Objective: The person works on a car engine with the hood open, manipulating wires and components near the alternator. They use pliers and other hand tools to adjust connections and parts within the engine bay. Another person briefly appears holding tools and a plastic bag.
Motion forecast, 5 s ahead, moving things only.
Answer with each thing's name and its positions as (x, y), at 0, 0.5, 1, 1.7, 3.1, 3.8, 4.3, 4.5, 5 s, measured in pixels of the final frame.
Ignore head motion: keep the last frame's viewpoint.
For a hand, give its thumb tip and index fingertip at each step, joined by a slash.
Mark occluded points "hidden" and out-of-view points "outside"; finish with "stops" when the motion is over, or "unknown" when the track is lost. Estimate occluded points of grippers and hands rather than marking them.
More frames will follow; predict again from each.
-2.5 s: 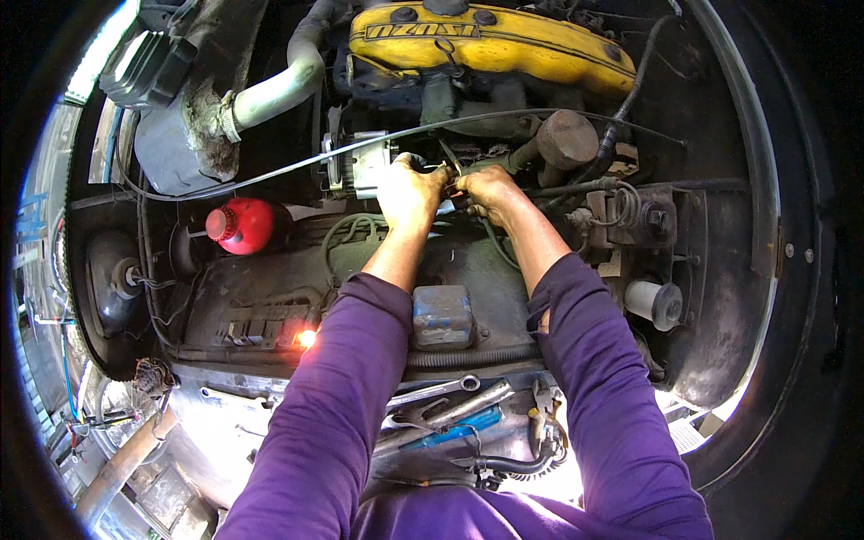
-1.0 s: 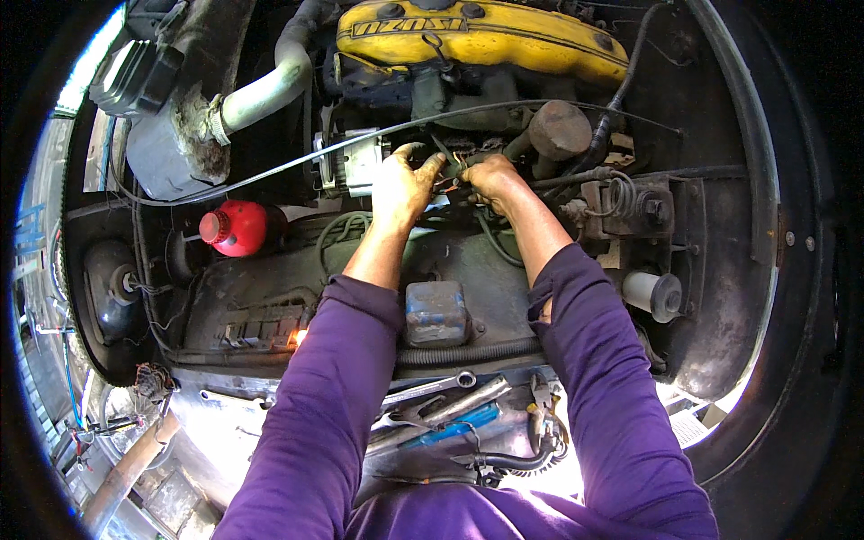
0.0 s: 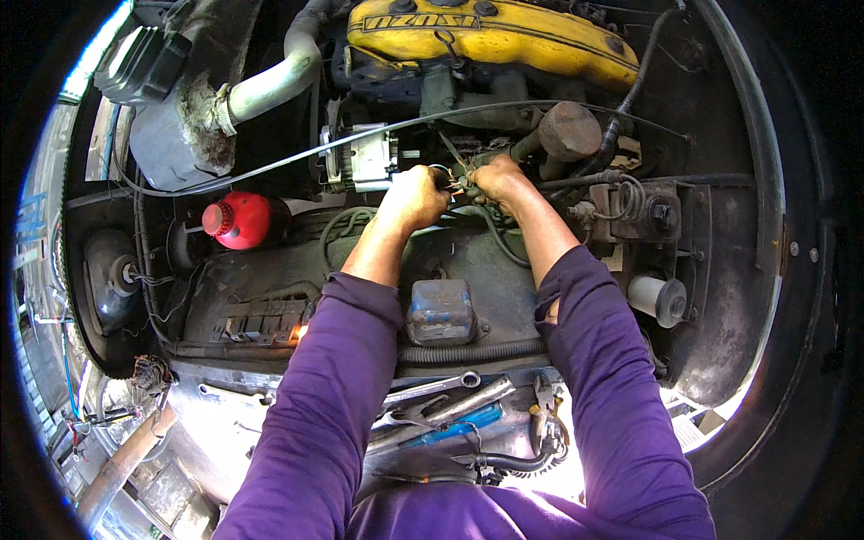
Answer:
black electrical tape roll: hidden hidden hidden (297, 436) outside outside outside outside outside
left hand: (446, 195)/(440, 185) (439, 197)/(441, 177) (426, 173)/(416, 163) (269, 458)/(246, 449) outside outside outside outside/(309, 538) outside
right hand: (469, 174)/(470, 181) (478, 173)/(477, 179) (501, 173)/(499, 169) (384, 479)/(375, 466) outside outside outside/(328, 539) outside/(339, 536) outside

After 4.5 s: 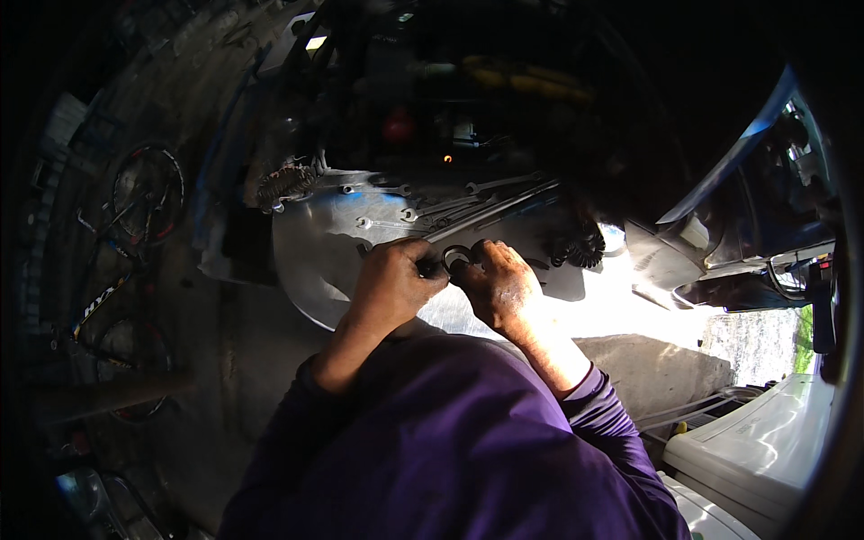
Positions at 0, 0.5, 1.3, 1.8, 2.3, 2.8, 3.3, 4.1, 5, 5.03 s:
black electrical tape roll: (458, 258) (514, 249) (513, 164) (512, 146) (510, 147) (508, 146) (504, 138) (500, 146) stops
left hand: (441, 270)/(432, 261) (488, 252)/(494, 254) (494, 134)/(489, 132) (498, 148)/(492, 143) (501, 148)/(495, 151) (497, 146)/(491, 152) (498, 141)/(495, 147) (498, 150)/(493, 150) stops
right hand: (467, 278)/(458, 267) (525, 267)/(515, 253) (516, 145)/(524, 149) (513, 153)/(512, 147) (515, 151)/(510, 147) (515, 152)/(508, 149) (512, 150)/(503, 146) (500, 158)/(500, 149) stops

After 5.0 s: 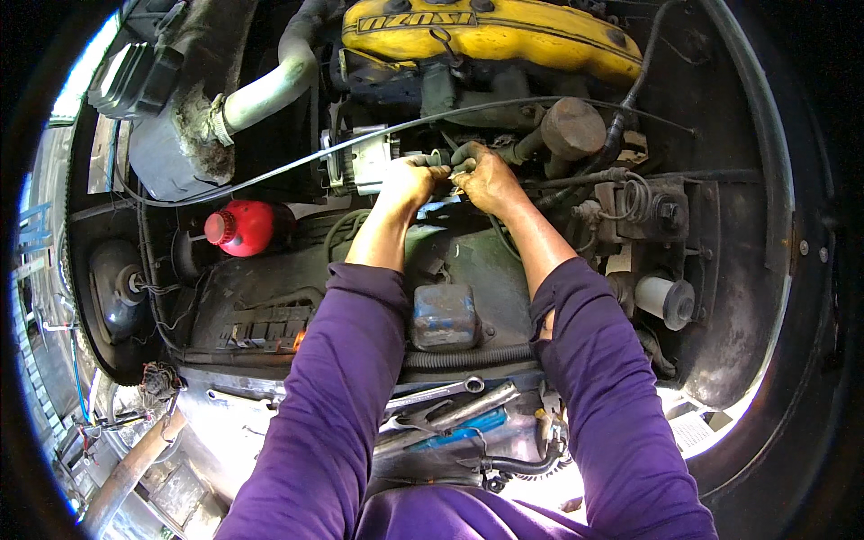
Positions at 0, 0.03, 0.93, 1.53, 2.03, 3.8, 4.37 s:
left hand: (446, 167)/(444, 163) (445, 169)/(445, 162) (447, 165)/(443, 149) (441, 158)/(428, 149) (432, 170)/(407, 152) (440, 187)/(426, 174) (436, 150)/(439, 139)

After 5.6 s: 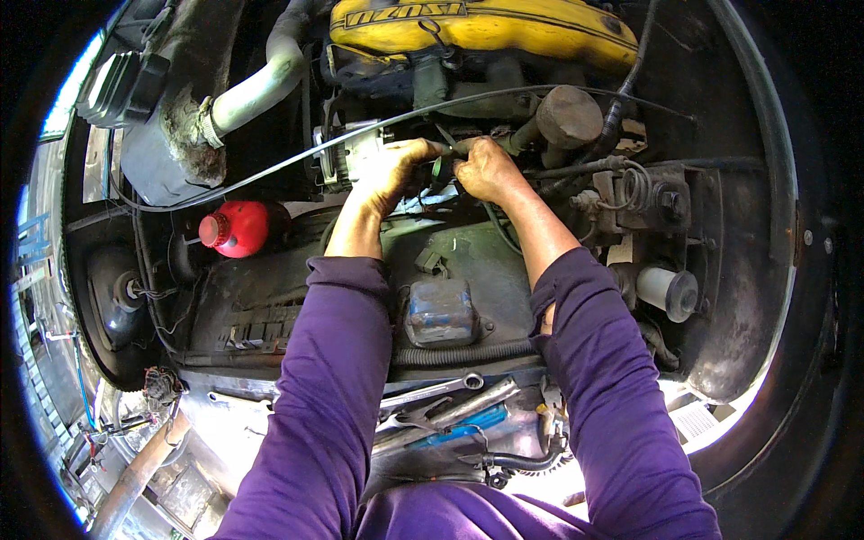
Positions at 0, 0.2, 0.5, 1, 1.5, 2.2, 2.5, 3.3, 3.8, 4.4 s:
black electrical tape roll: (441, 169) (450, 164) (445, 154) (445, 149) (444, 149) (442, 168) (441, 150) (455, 152) stops
left hand: (440, 162)/(443, 150) (441, 172)/(408, 141) (436, 164)/(440, 151) (439, 163)/(435, 150) (443, 164)/(430, 149) (437, 159)/(442, 150) (436, 169)/(411, 145) (440, 157)/(425, 157) (440, 155)/(432, 156) (435, 159)/(419, 154)
right hand: (452, 163)/(457, 157) (451, 165)/(455, 160) (452, 166)/(457, 163) (450, 168)/(458, 163) (451, 166)/(456, 162) (459, 166)/(461, 162) (447, 168)/(453, 164) (463, 163)/(461, 149) (446, 171)/(443, 144) (458, 168)/(454, 157)

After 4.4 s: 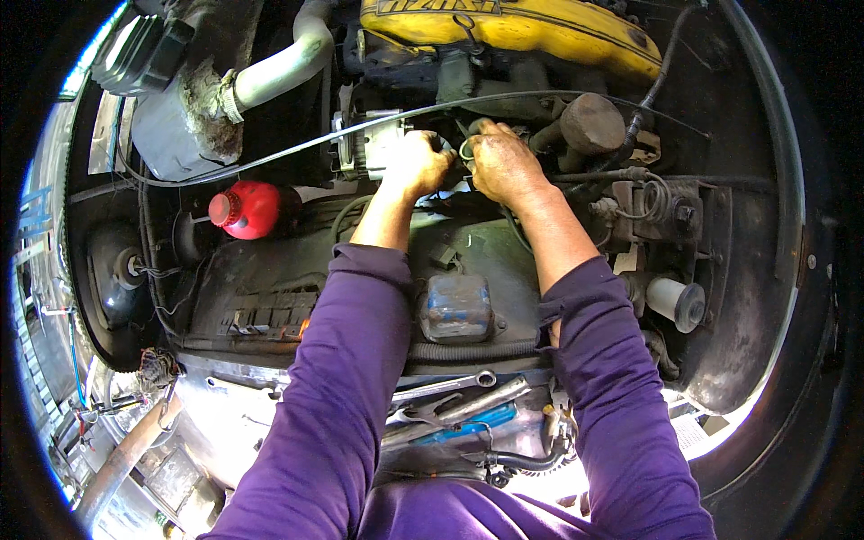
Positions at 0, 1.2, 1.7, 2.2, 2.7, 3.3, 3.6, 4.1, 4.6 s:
black electrical tape roll: (470, 150) (476, 154) (466, 160) (456, 160) (466, 162) (480, 164) (487, 166) (484, 160) (484, 155)
wiring harness with colored wires: (460, 175) (465, 176) (463, 178) (484, 170) (484, 166) (486, 167) (486, 179) (482, 177) (476, 169)
left hand: (454, 154)/(438, 148) (460, 153)/(450, 155) (456, 151)/(440, 156) (466, 166)/(454, 154) (452, 164)/(438, 160) (436, 159)/(422, 145) (469, 166)/(464, 156) (475, 165)/(462, 151) (468, 156)/(460, 150)
right hand: (477, 165)/(473, 153) (475, 169)/(481, 146) (463, 171)/(468, 151) (506, 173)/(523, 155) (508, 166)/(525, 143) (500, 175)/(505, 171) (495, 175)/(491, 170) (491, 175)/(486, 167) (495, 170)/(486, 157)

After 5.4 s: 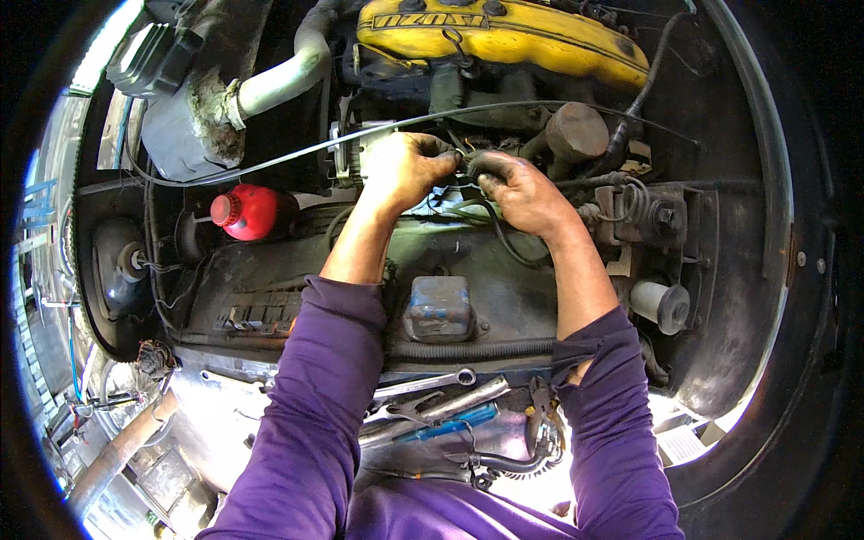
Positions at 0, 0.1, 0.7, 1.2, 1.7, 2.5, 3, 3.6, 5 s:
black electrical tape roll: (471, 163) (473, 162) (468, 165) (470, 160) (411, 154) (415, 161) (431, 170) hidden hidden
wiring harness with colored wires: (463, 175) (463, 174) (463, 182) (475, 188) (472, 173) (454, 184) (454, 186) (473, 190) (459, 173)
left hand: (457, 160)/(450, 158) (454, 158)/(450, 157) (449, 170)/(437, 158) (425, 149)/(424, 154) (423, 157)/(410, 144) (425, 173)/(421, 164) (440, 173)/(438, 176) (448, 188)/(445, 180) (449, 165)/(433, 157)
right hand: (480, 182)/(470, 170) (480, 180)/(470, 168) (482, 185)/(471, 169) (493, 164)/(473, 159) (488, 178)/(494, 172) (439, 191)/(440, 199) (450, 187)/(446, 190) (471, 169)/(461, 180) (452, 183)/(460, 182)

